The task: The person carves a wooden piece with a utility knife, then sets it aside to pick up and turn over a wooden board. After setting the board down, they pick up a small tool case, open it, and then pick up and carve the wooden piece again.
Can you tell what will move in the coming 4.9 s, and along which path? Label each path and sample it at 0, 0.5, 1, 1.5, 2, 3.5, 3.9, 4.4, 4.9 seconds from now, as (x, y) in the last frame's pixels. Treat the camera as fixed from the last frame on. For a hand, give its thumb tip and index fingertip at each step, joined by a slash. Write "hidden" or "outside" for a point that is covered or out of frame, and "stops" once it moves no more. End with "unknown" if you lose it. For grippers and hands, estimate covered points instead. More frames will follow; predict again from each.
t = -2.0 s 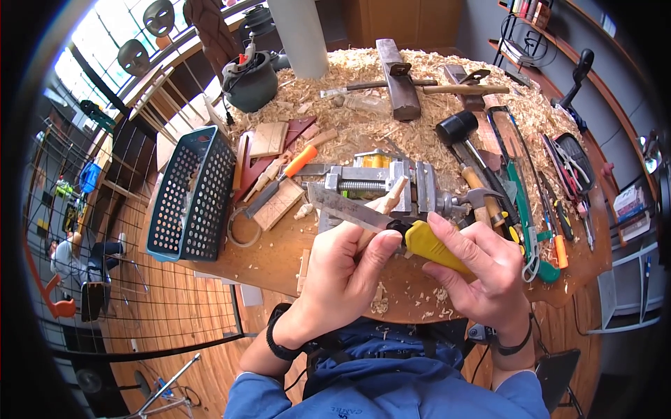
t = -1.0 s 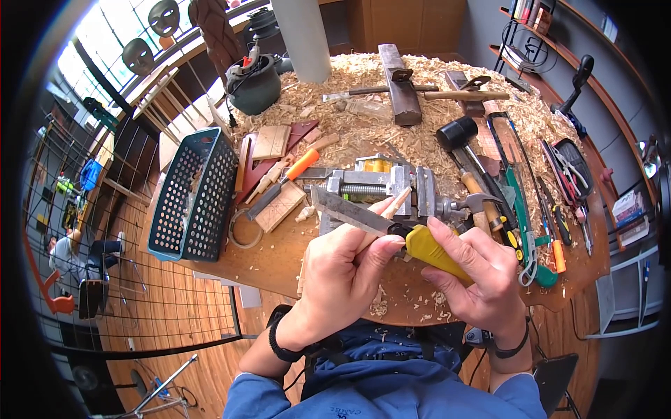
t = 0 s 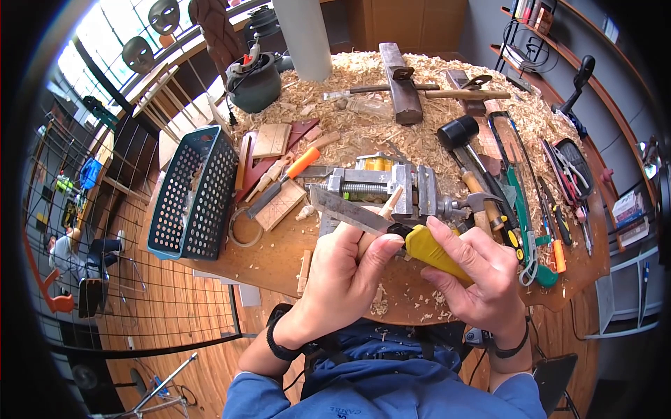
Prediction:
yellow-handled utility knife: (403, 233) (402, 233) (402, 238) (403, 233) (401, 237) (401, 232) (437, 217) (421, 229) (418, 232)
left hand: (391, 243)/(388, 226) (390, 249)/(387, 229) (398, 246)/(394, 228) (395, 243)/(379, 247) (392, 246)/(395, 232) (396, 238)/(381, 261) (382, 231)/(401, 227) (387, 230)/(409, 232) (388, 238)/(395, 230)
right hand: (429, 273)/(432, 223) (428, 276)/(432, 222) (429, 278)/(433, 224) (428, 276)/(432, 222) (427, 279)/(431, 225) (435, 265)/(435, 220) (457, 254)/(451, 220) (439, 258)/(438, 226) (435, 256)/(436, 228)

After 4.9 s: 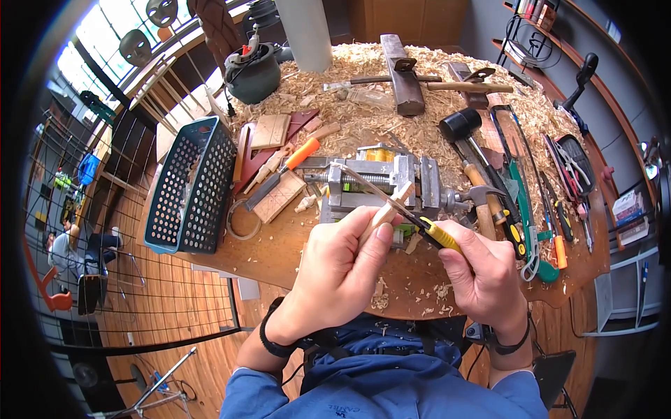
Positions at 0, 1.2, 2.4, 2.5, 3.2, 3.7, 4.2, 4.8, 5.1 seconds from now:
yellow-handled utility knife: (421, 224) (421, 221) (422, 223) (422, 222) (418, 222) (446, 213) (428, 223) (457, 199) (455, 199)
small carved wooden piece: (384, 215) (383, 209) (377, 213) (377, 213) (378, 210) (377, 200) (372, 206) (372, 198) (363, 213)
left hand: (392, 230)/(399, 223) (387, 222)/(403, 220) (383, 223)/(396, 221) (384, 223)/(396, 221) (382, 229)/(383, 218) (376, 212)/(395, 228) (374, 221)/(385, 206) (357, 209)/(384, 207) (324, 183)/(378, 237)
right hand: (440, 249)/(440, 221) (442, 248)/(442, 217) (445, 250)/(444, 220) (443, 250)/(443, 219) (436, 251)/(435, 225) (454, 247)/(458, 208) (440, 254)/(452, 207) (460, 233)/(477, 194) (459, 233)/(475, 196)

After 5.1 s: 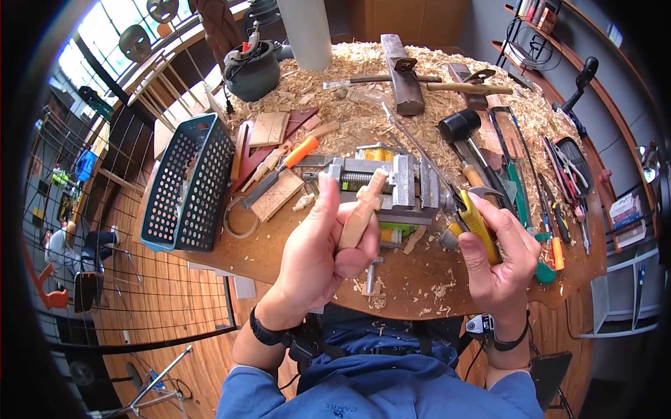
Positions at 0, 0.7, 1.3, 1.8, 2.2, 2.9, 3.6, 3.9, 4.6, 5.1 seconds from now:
yellow-handled utility knife: (455, 199) (452, 201) (413, 228) (421, 224) (411, 238) (410, 242) (410, 237) (408, 245) (417, 231) (402, 236)
small carved wooden piece: (363, 212) (363, 197) (380, 202) (388, 198) (383, 213) (384, 214) (381, 216) (385, 216) (392, 212) (393, 221)
left hand: (324, 181)/(377, 236) (341, 192)/(390, 188) (385, 242)/(402, 193) (390, 239)/(392, 187) (410, 244)/(410, 198) (407, 251)/(411, 203) (406, 247)/(411, 206) (406, 248)/(407, 197) (414, 245)/(417, 208) (406, 245)/(413, 204)
right hand: (459, 233)/(475, 196) (455, 234)/(473, 197) (440, 255)/(452, 210) (443, 251)/(459, 208) (434, 266)/(446, 219) (432, 274)/(446, 222) (431, 272)/(447, 218) (430, 278)/(442, 222) (432, 272)/(447, 221) (429, 274)/(443, 229)

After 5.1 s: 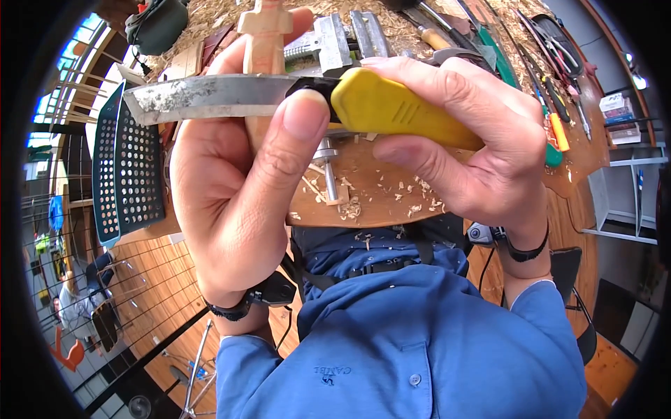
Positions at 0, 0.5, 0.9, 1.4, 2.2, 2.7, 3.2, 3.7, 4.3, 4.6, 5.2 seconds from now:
yellow-handled utility knife: (320, 100) (341, 101) (334, 97) (330, 110) (334, 105) (335, 106) (334, 96) (333, 108) (335, 108) (333, 106) (335, 101)
small carved wooden piece: (264, 65) (283, 70) (289, 70) (287, 77) (286, 74) (287, 78) (291, 80) (291, 85) (284, 83) stops
left hand: (288, 89)/(308, 37) (330, 101)/(307, 33) (331, 110)/(318, 42) (337, 118)/(316, 40) (338, 108)/(312, 35) (335, 110)/(322, 49) (336, 113)/(318, 51) (332, 120)/(311, 43) (337, 118)/(310, 40) (333, 114)/(316, 45) (335, 111)/(316, 44)
right hand: (386, 151)/(387, 70) (393, 151)/(392, 56) (386, 151)/(377, 49) (383, 161)/(370, 58) (383, 151)/(371, 53) (383, 152)/(370, 52) (381, 149)/(375, 47) (379, 160)/(369, 57) (381, 161)/(368, 59) (378, 160)/(368, 57) (380, 156)/(372, 54)

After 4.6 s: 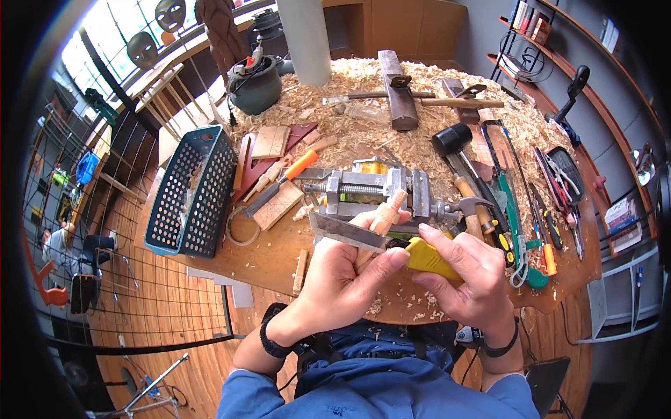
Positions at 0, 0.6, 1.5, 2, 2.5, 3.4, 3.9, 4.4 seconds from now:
left hand: (402, 255)/(400, 208) (404, 254)/(399, 206) (404, 257)/(405, 218) (402, 260)/(401, 213) (405, 253)/(407, 217) stops

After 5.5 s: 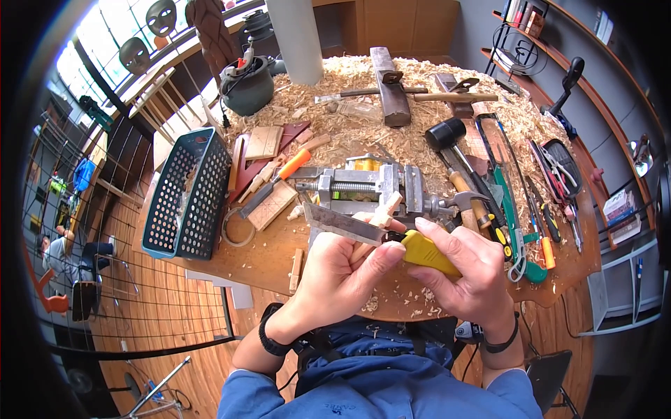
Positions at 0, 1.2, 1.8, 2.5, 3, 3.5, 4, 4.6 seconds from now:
yellow-handled utility knife: (396, 241) (406, 224) (405, 229) (428, 199) (423, 211) (418, 227) (413, 227) (453, 198)
small carved wooden piece: (375, 223) (361, 201) (296, 193) (278, 198) (280, 197) (319, 224) (329, 231) (345, 203)
left hand: (398, 250)/(398, 231) (372, 226)/(376, 191) (328, 219)/(329, 201) (296, 194)/(319, 223) (303, 197)/(329, 213) (379, 240)/(378, 203) (391, 253)/(389, 212) (367, 230)/(369, 183)
right hand: (411, 274)/(424, 221) (421, 256)/(439, 209) (427, 255)/(439, 213) (460, 228)/(469, 204) (457, 235)/(462, 203) (453, 262)/(430, 267) (441, 263)/(429, 253) (453, 241)/(445, 228)

